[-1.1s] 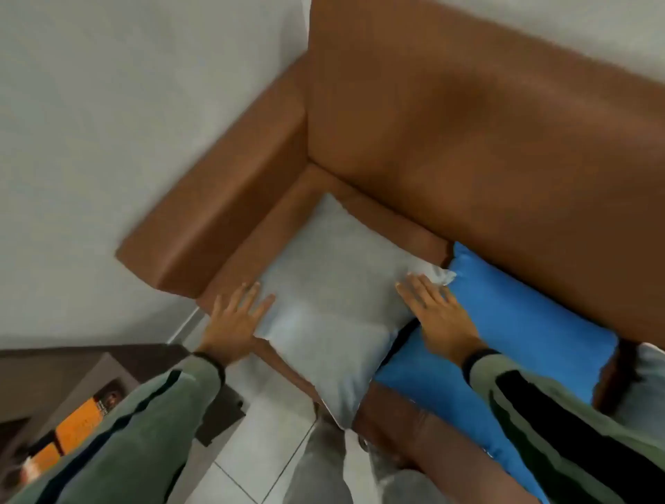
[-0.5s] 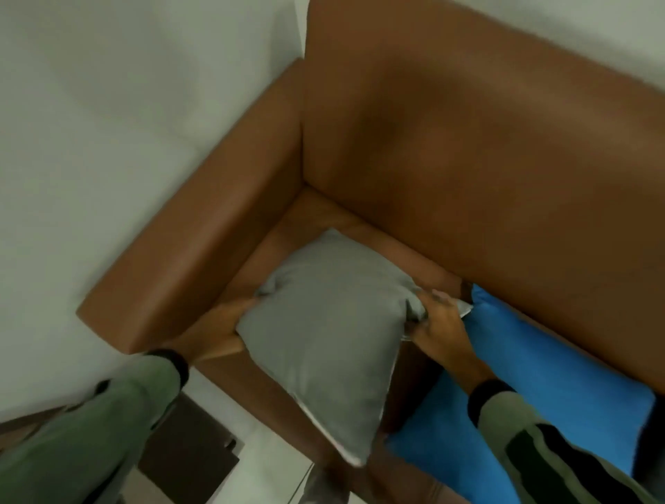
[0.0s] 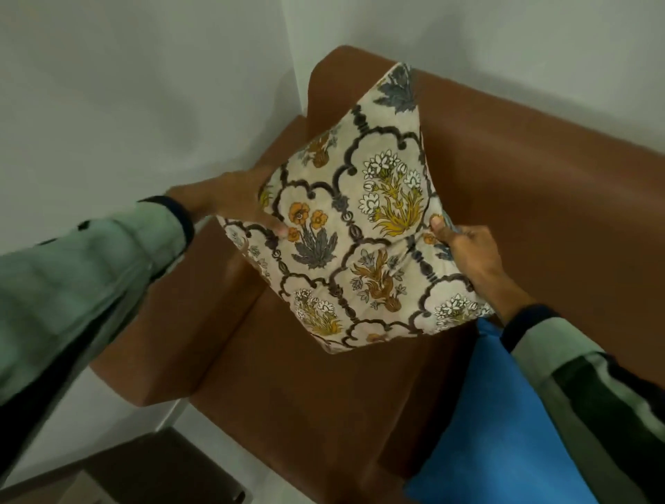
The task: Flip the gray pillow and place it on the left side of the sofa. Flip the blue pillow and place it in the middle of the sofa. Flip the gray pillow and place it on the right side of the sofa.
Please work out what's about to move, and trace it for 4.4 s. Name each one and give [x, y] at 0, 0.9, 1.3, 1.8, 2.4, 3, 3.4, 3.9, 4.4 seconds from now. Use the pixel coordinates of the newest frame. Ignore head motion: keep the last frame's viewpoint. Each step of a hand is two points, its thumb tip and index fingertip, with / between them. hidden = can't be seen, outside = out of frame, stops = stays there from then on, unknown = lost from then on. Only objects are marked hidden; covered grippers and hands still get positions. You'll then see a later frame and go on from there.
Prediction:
blue pillow with fan-patterned front: [504, 436] [504, 436] [504, 436] [567, 455] [624, 365] [616, 356] stops
left hand: [293, 234]/[293, 181] [387, 381]/[406, 337] outside/[477, 455] [458, 454]/[445, 413] [559, 347]/[528, 301] [588, 491]/[622, 446] outside outside outside
right hand: [431, 216]/[439, 253] [553, 387]/[551, 359] outside/[632, 428] outside outside outside outside outside outside

